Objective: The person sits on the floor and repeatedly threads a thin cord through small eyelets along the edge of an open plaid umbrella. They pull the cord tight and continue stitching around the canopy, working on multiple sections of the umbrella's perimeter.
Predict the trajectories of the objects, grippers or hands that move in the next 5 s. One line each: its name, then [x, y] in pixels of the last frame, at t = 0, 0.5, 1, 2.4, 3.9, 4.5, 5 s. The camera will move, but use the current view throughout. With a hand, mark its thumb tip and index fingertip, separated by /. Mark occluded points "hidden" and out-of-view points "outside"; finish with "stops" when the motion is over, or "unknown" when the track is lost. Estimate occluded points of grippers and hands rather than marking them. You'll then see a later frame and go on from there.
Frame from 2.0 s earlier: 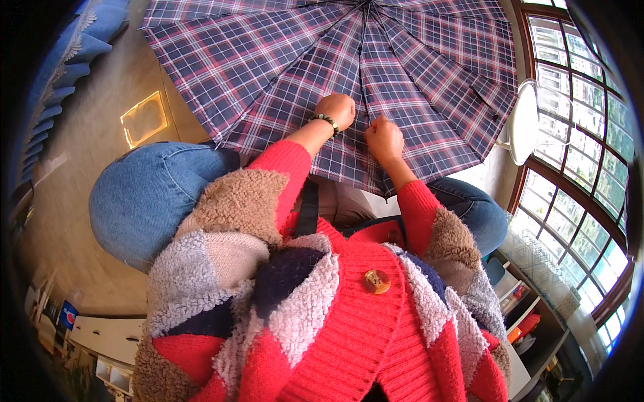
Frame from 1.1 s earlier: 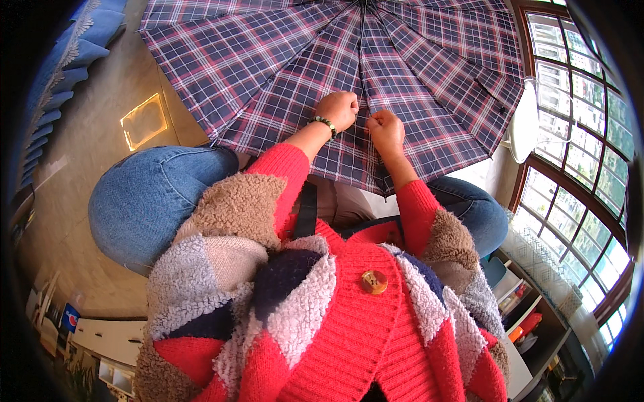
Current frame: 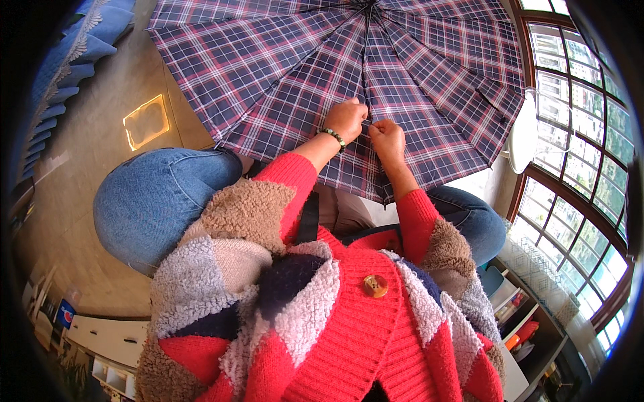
open navy and pink plaid umbrella: [360, 38] [359, 42] [372, 35] [375, 34] [384, 29] stops
short thin cord: [367, 124] [367, 125] [359, 124] [355, 126] stops
left hand: [361, 117]/[362, 118] [357, 116]/[358, 117] [351, 118]/[352, 119] [349, 120]/[349, 118] [343, 122]/[343, 119] [346, 121]/[346, 119] [350, 121]/[350, 119]

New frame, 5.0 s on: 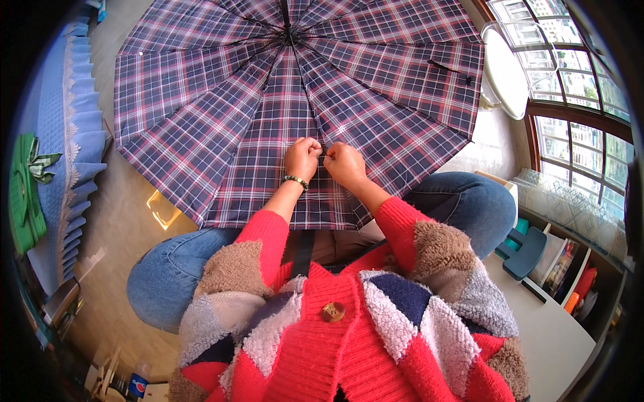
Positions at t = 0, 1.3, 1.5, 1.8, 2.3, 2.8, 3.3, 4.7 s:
open navy and pink plaid umbrella: [290, 58] [272, 70] [272, 70] [272, 70] [276, 64] [283, 52] [285, 33] [224, 41]
short thin cord: [323, 156] [306, 125] [311, 122] [314, 119] [314, 99] [302, 97] [300, 96] [264, 138]
left hand: [319, 151]/[317, 149] [309, 126]/[306, 125] [309, 126]/[306, 125] [312, 125]/[307, 118] [319, 193]/[320, 205] [315, 191]/[314, 199] [215, 141]/[216, 144] [204, 174]/[216, 181]
right hand: [328, 157]/[331, 156] [314, 129]/[310, 127] [314, 126]/[312, 124] [316, 115]/[316, 116] [313, 104]/[315, 103] [303, 96]/[305, 96] [300, 98]/[302, 98] [264, 139]/[265, 137]

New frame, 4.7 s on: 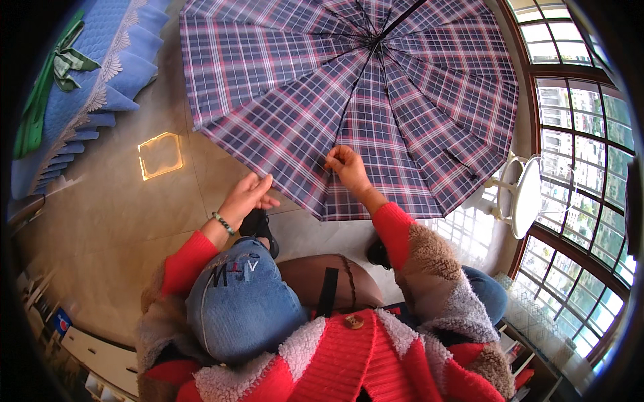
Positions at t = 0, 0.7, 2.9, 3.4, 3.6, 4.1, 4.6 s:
open navy and pink plaid umbrella: [370, 58] [391, 55] [363, 83] [357, 86] [351, 87] [348, 80] [350, 74]
short thin cord: [327, 157] [316, 142] [327, 46] [289, 24] [266, 42] [255, 61] [247, 67]
left hand: [263, 171]/[268, 180] [270, 178]/[275, 172] [229, 69]/[233, 68] [236, 69]/[235, 69] stops
right hand: [327, 157]/[328, 156] [318, 142]/[320, 142] [329, 48]/[332, 45] [291, 27]/[292, 24] [274, 41]/[272, 39] [261, 59]/[257, 58] [256, 62]/[251, 62]

